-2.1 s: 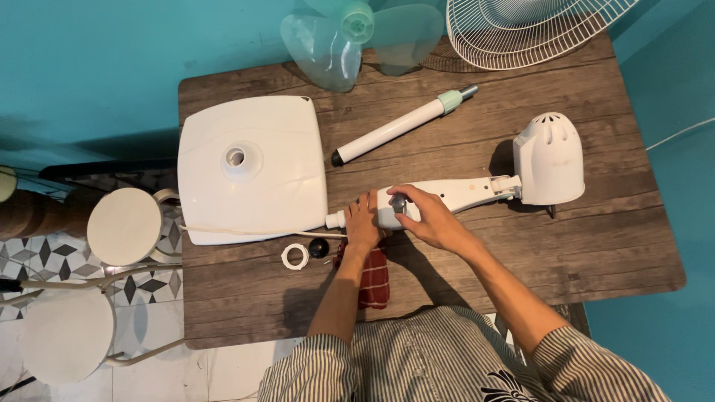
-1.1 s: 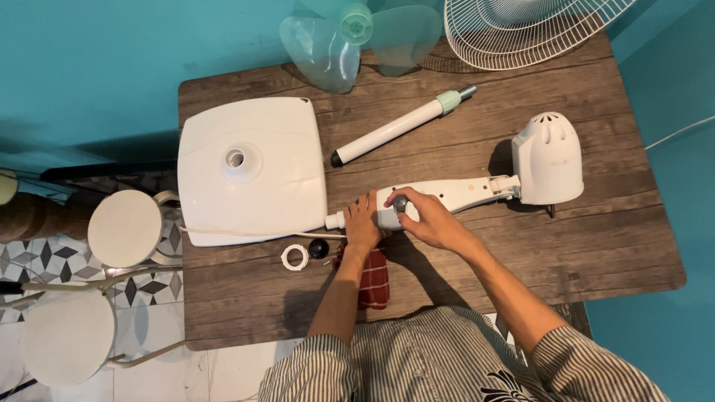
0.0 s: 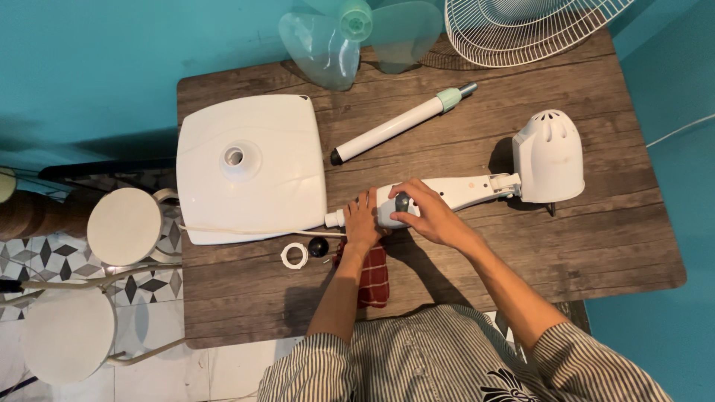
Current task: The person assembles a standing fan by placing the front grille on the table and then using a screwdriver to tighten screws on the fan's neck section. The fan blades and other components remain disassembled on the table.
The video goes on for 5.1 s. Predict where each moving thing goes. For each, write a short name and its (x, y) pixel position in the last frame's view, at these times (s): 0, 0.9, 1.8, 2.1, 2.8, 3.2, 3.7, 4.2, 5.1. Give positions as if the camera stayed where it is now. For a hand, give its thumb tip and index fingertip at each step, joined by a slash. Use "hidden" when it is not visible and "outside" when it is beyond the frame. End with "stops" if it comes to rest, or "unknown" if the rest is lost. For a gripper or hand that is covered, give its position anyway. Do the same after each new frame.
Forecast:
green-handled screwdriver: (401, 204) (399, 201) (402, 200) (403, 200) (418, 193) (419, 198) (414, 202) (402, 205) (403, 204)
right hand: (393, 218)/(393, 198) (395, 214)/(391, 188) (399, 212)/(390, 188) (403, 211)/(393, 186) (417, 201)/(416, 179) (415, 206)/(416, 185) (403, 212)/(410, 193) (394, 218)/(401, 195) (395, 217)/(395, 200)

